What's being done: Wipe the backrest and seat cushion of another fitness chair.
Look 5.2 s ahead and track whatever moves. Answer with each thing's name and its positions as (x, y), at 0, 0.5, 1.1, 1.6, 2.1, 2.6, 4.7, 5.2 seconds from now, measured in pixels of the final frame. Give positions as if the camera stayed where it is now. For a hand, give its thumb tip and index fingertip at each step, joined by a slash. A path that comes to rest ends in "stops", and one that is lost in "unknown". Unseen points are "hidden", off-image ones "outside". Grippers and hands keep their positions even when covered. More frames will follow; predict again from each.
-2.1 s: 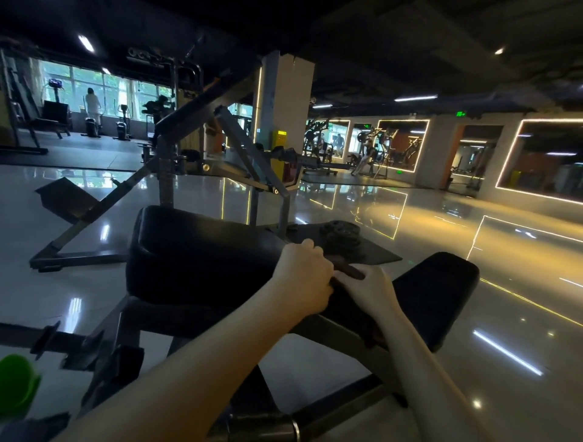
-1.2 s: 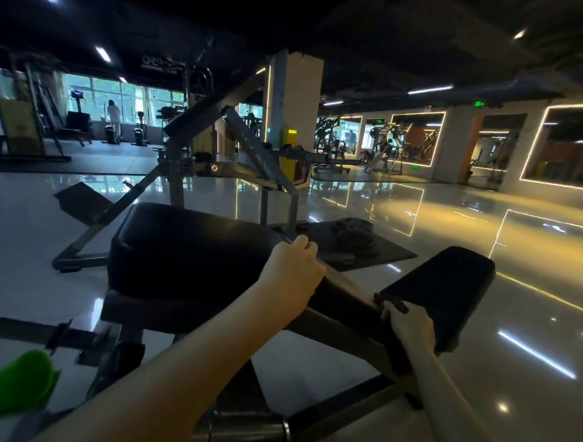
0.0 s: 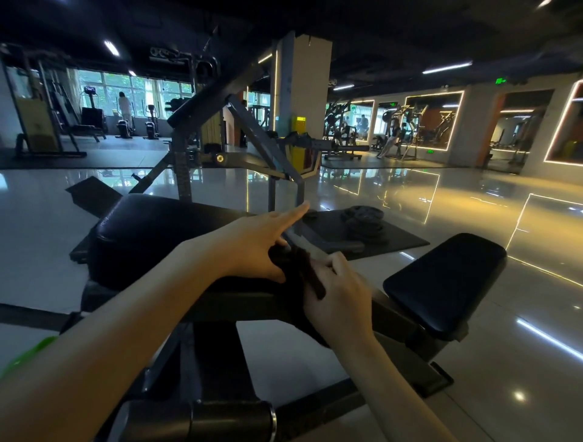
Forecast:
dark brown cleaning cloth: (304, 278) (311, 314) (325, 287) (319, 270) (331, 276) (386, 307) hidden (408, 360)
left hand: (290, 279)/(311, 199) (289, 279)/(309, 202) (289, 277)/(311, 207) (288, 276)/(313, 211) (298, 265)/(332, 236) (327, 280)/(338, 259) unknown
right hand: (303, 280)/(306, 268) (308, 302)/(309, 295) (317, 278)/(322, 279) (309, 262)/(314, 267) (325, 262)/(324, 273) (385, 292)/(382, 297) unknown

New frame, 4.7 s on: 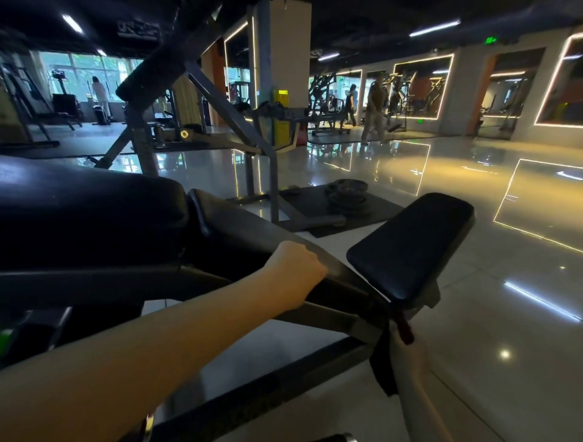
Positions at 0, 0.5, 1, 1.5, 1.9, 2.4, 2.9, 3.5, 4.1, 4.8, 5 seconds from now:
dark brown cleaning cloth: hidden (362, 334) (373, 316) (380, 318) (385, 316) (391, 326) (369, 332) (374, 326) (376, 322) (332, 269) (328, 270)

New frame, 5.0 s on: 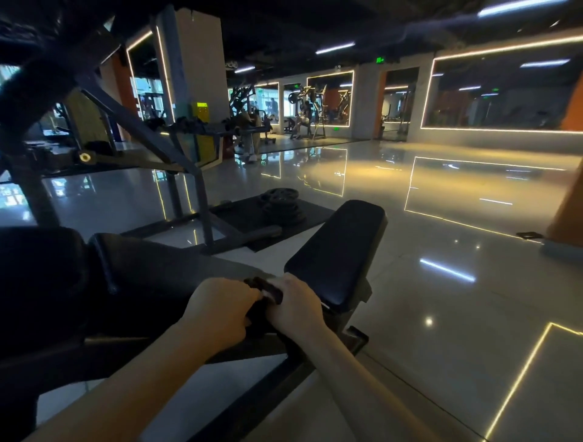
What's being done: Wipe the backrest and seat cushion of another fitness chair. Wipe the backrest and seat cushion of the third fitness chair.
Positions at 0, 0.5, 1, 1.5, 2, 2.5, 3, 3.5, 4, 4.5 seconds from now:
dark brown cleaning cloth: (266, 293) (266, 278) outside hidden hidden hidden hidden hidden hidden hidden
left hand: (256, 308)/(272, 289) (273, 292)/(269, 301) outside unknown
right hand: (265, 292)/(269, 303) (271, 276)/(269, 282) outside unknown

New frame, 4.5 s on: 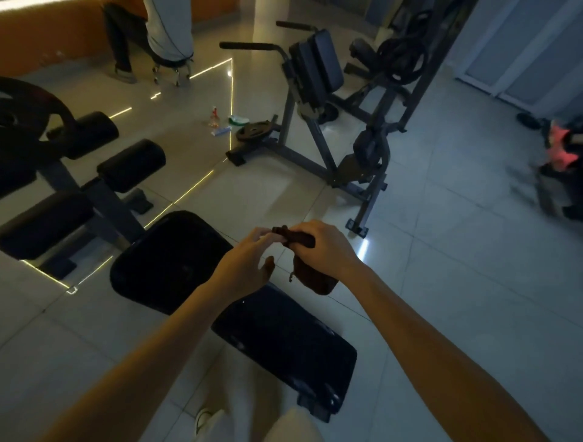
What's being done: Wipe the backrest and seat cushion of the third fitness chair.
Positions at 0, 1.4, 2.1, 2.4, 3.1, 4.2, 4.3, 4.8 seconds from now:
dark brown cleaning cloth: (308, 262) (398, 310) (314, 300) (290, 310) (266, 310) (226, 342) stops
left hand: (271, 260)/(283, 238) (381, 334)/(380, 309) (307, 325)/(303, 308) (283, 332)/(278, 318) (274, 342)/(247, 353) (270, 340)/(245, 346) stops
right hand: (290, 240)/(287, 231) (384, 306)/(371, 302) (306, 304)/(295, 303) (281, 312)/(272, 314) (260, 309)/(254, 304) (230, 338)/(221, 342) stops

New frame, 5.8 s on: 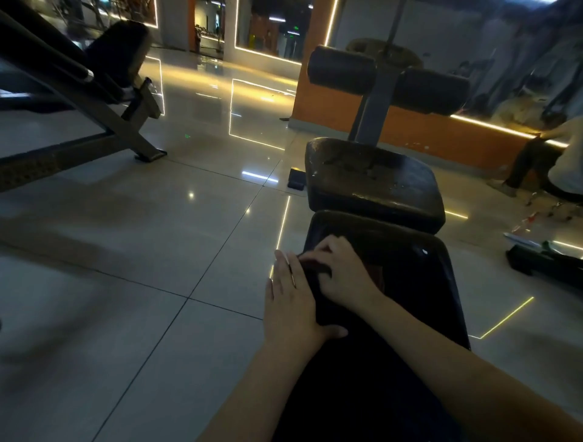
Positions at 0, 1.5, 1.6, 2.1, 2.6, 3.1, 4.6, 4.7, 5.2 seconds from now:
dark brown cleaning cloth: (319, 267) (317, 248) (320, 227) (301, 284) (297, 306) (315, 216) (319, 217) (321, 213) (314, 287)
left hand: (348, 325)/(285, 247) (322, 311)/(301, 247) (301, 298)/(294, 247) (278, 284)/(274, 238) (282, 275)/(272, 230) (304, 263)/(303, 239) (280, 263)/(285, 237) (280, 265)/(285, 238) (287, 265)/(285, 235)
right hand: (319, 268)/(302, 253) (324, 253)/(311, 240) (330, 230)/(322, 218) (307, 285)/(289, 269) (298, 307)/(277, 292) (322, 216)/(314, 205) (318, 209)/(317, 202) (323, 200)/(325, 196) (296, 286)/(289, 280)

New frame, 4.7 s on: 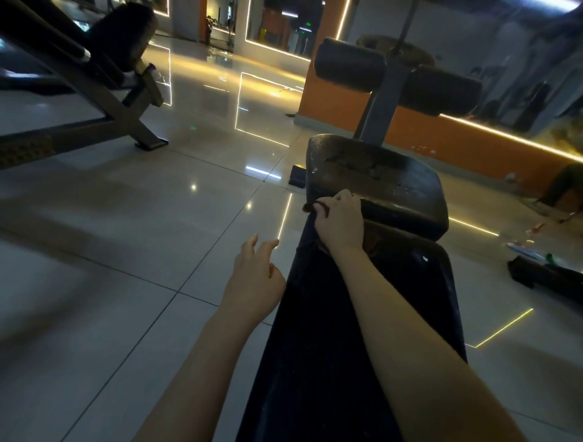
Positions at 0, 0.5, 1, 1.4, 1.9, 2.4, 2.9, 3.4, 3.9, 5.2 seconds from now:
dark brown cleaning cloth: (317, 211) (303, 289) (294, 256) (307, 245) (308, 293) (350, 219) (300, 294) (308, 236) (325, 244) (340, 253)
left hand: (269, 264)/(277, 236) (276, 264)/(276, 232) (271, 259)/(275, 226) (260, 267)/(269, 233) (278, 268)/(283, 234) (291, 275)/(287, 236) (270, 267)/(256, 247) (262, 262)/(256, 235) (295, 256)/(298, 239) (322, 278)/(318, 242)
right hand: (319, 198)/(322, 194) (285, 288)/(278, 280) (285, 249)/(282, 240) (301, 238)/(299, 230) (287, 291)/(278, 282) (352, 210)/(355, 205) (289, 292)/(285, 283) (303, 230)/(308, 225) (318, 237)/(316, 230) (331, 248)/(331, 237)

